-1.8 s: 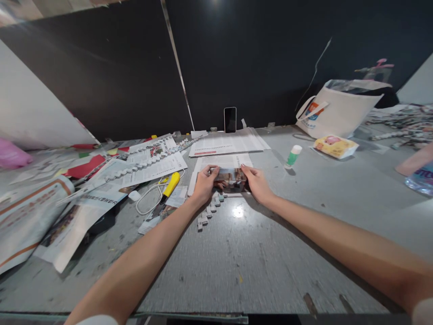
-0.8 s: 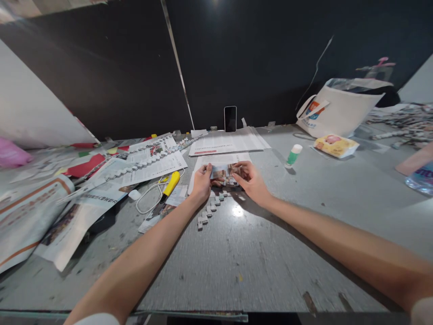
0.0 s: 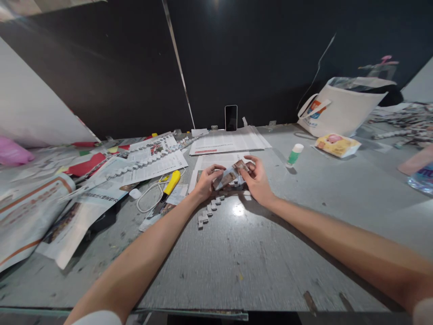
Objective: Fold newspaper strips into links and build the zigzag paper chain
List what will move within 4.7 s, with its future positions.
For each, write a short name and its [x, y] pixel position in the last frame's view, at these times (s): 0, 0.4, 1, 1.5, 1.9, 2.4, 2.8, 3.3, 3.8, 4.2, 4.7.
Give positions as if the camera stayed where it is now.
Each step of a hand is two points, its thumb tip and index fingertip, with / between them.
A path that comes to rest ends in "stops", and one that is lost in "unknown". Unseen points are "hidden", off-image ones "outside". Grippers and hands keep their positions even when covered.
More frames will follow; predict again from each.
left hand: [226, 171]/[224, 171] [232, 175]/[232, 178] [233, 174]/[226, 180] [229, 169]/[229, 176] [228, 169]/[229, 174] [230, 171]/[226, 172] [226, 168]/[226, 175] [233, 174]/[233, 178] [229, 171]/[226, 171] [222, 165]/[219, 168] [222, 181]/[225, 160]
right hand: [240, 167]/[243, 159] [237, 171]/[240, 160] [236, 169]/[240, 180] [236, 168]/[240, 180] [236, 168]/[238, 179] [239, 166]/[243, 177] [239, 167]/[242, 177] [232, 172]/[233, 176] [245, 162]/[245, 170] [240, 165]/[243, 176] [243, 164]/[245, 156]

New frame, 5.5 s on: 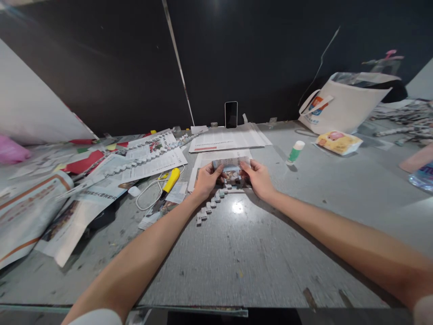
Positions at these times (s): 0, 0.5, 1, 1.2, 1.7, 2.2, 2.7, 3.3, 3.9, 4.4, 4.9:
left hand: [225, 164]/[222, 172] [220, 171]/[220, 170] [233, 172]/[232, 174] [234, 173]/[232, 179] [234, 173]/[232, 180] [233, 173]/[229, 182] [235, 174]/[230, 185] [232, 171]/[232, 183] [230, 171]/[228, 168] [225, 166]/[222, 169] [226, 167]/[225, 165]
right hand: [240, 162]/[243, 171] [245, 165]/[245, 166] [245, 169]/[243, 174] [244, 162]/[240, 163] [239, 162]/[238, 175] [240, 162]/[240, 176] [233, 169]/[232, 173] [246, 158]/[243, 166] [244, 162]/[242, 161] [239, 162]/[240, 171] [241, 162]/[241, 166]

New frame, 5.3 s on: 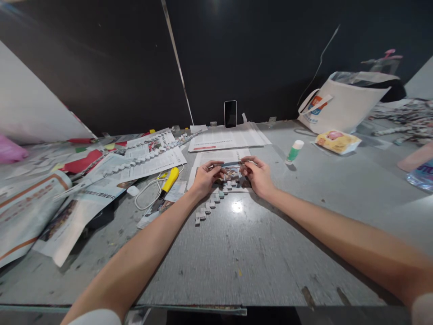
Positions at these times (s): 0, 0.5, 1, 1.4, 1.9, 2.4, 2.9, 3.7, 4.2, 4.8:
printed newspaper strip: [231, 167] [232, 169] [228, 180] [232, 177] [231, 172] [235, 177] [234, 170] [238, 172] [232, 172] [234, 170]
left hand: [223, 167]/[222, 164] [225, 169]/[222, 170] [226, 167]/[231, 174] [234, 176]/[233, 183] [233, 174]/[232, 180] [235, 174]/[231, 184] [234, 175]/[232, 184] [236, 176]/[233, 185] [234, 174]/[232, 184] [234, 173]/[230, 184]
right hand: [243, 163]/[244, 161] [246, 165]/[248, 166] [242, 171]/[242, 174] [238, 171]/[238, 173] [235, 166]/[233, 175] [242, 160]/[238, 165] [231, 168]/[237, 178] [250, 154]/[244, 160] [237, 169]/[229, 164] [238, 165]/[234, 172]

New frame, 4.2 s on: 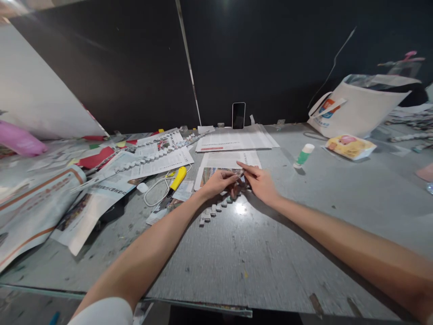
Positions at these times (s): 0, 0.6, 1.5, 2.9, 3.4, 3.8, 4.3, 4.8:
left hand: [242, 175]/[239, 185] [242, 174]/[238, 185] [236, 168]/[234, 179] [235, 168]/[233, 176] [238, 171]/[235, 176] [239, 173]/[233, 178] stops
right hand: [245, 170]/[236, 165] [246, 166]/[241, 173] [239, 170]/[241, 182] [238, 172]/[241, 185] [237, 174]/[235, 172] [238, 172]/[237, 174] stops

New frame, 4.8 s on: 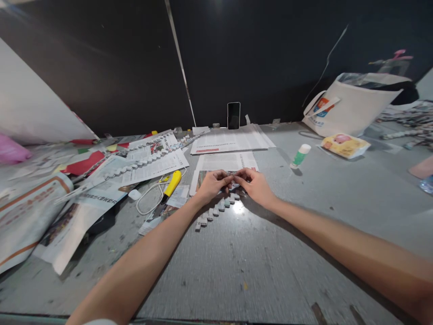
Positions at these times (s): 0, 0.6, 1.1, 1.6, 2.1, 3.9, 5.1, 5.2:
printed newspaper strip: [233, 175] [233, 175] [233, 172] [228, 173] [226, 169] [229, 170] [209, 165] [210, 166]
left hand: [236, 176]/[228, 182] [235, 174]/[228, 182] [233, 171]/[230, 179] [237, 175]/[231, 185] [233, 171]/[228, 179] [234, 173]/[230, 179] [211, 162]/[213, 162] [209, 162]/[211, 162]
right hand: [233, 176]/[235, 179] [234, 175]/[236, 179] [240, 170]/[242, 173] [238, 173]/[239, 175] [236, 175]/[236, 177] [232, 178]/[235, 187] [209, 190]/[203, 189] [203, 197]/[199, 195]

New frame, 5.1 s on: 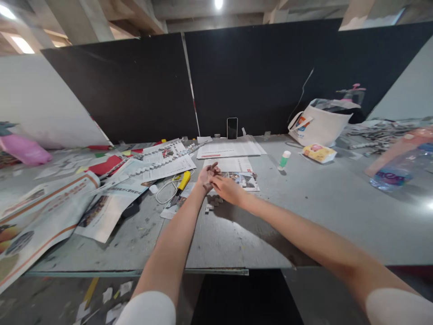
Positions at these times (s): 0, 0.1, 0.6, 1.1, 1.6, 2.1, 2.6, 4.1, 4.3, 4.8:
printed newspaper strip: [213, 166] [214, 167] [214, 167] [215, 167] [226, 166] [229, 165] [228, 166] [225, 169] stops
left hand: [215, 164]/[216, 163] [213, 164]/[215, 164] [213, 165]/[214, 164] [214, 164]/[217, 163] [224, 164]/[225, 167] [231, 169]/[229, 168] [231, 171]/[229, 170] [227, 167]/[223, 175] stops
right hand: [214, 184]/[210, 183] [210, 189]/[206, 189] [204, 201]/[199, 202] [205, 208]/[206, 210] [227, 157]/[230, 162] [229, 160]/[232, 165] [229, 159]/[230, 165] [227, 166]/[219, 163] stops

